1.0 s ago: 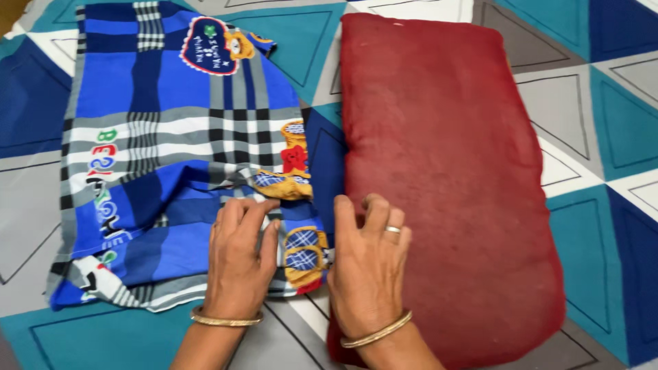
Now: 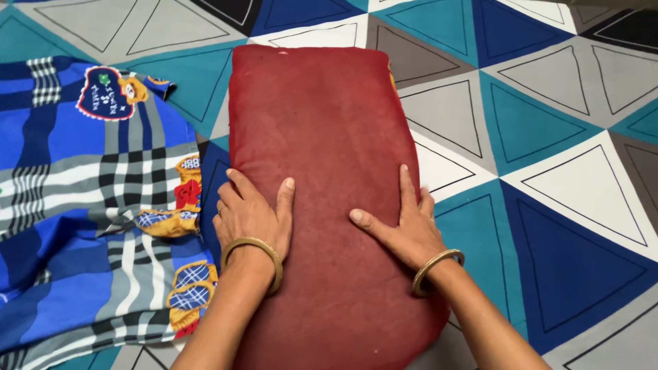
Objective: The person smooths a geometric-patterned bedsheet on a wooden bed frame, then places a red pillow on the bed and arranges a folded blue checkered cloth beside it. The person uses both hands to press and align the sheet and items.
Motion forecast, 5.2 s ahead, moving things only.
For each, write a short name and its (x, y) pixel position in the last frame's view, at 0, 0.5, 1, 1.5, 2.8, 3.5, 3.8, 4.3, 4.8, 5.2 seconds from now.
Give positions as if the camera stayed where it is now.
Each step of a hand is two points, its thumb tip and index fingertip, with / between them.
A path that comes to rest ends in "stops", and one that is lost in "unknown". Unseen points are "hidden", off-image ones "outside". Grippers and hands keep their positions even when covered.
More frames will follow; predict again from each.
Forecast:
red pillow: (324, 195) (327, 184) (324, 190) (306, 245) (228, 291) (175, 345) (176, 337) (144, 338) (169, 320) (151, 311)
blue checkered pillowcase: (87, 200) (87, 200) (87, 200) (87, 200) (87, 200) (87, 200) (87, 200) (87, 200) (62, 173) (83, 166)
left hand: (291, 182)/(228, 167) (299, 175)/(227, 151) (290, 179)/(222, 151) (260, 239)/(182, 216) (136, 266)/(68, 248) (52, 340)/outside (55, 300)/outside outside outside outside
right hand: (349, 219)/(407, 166) (352, 213)/(408, 161) (355, 167)/(398, 141) (353, 219)/(395, 168) (253, 206)/(301, 183) (196, 263)/(248, 232) (184, 247)/(246, 211) (151, 263)/(206, 185) (124, 238)/(170, 168) (90, 237)/(40, 207)

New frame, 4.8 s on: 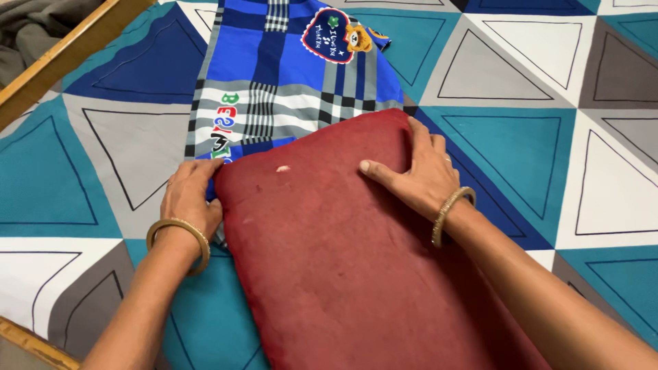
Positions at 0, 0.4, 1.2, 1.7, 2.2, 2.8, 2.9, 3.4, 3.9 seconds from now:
red pillow: (365, 262) (360, 249) (354, 232) stops
blue checkered pillowcase: (288, 98) (291, 96) (304, 90) (302, 91) (309, 89) (310, 81) (312, 78) (309, 83) (307, 84)
left hand: (212, 200)/(218, 160) (208, 169)/(222, 156) (251, 136)/(242, 143) (252, 144)/(241, 152) (268, 139)/(258, 144) (274, 142)/(261, 117) (290, 140)/(278, 98) (324, 139)/(326, 101) (310, 129)/(304, 114)
right hand: (366, 175)/(408, 123) (332, 165)/(302, 124) (275, 142)/(291, 133) (298, 138)/(321, 133) (328, 121)/(351, 122) (335, 119)/(350, 125) (341, 117)/(347, 123) (341, 120)/(343, 121) (323, 125)/(362, 121)

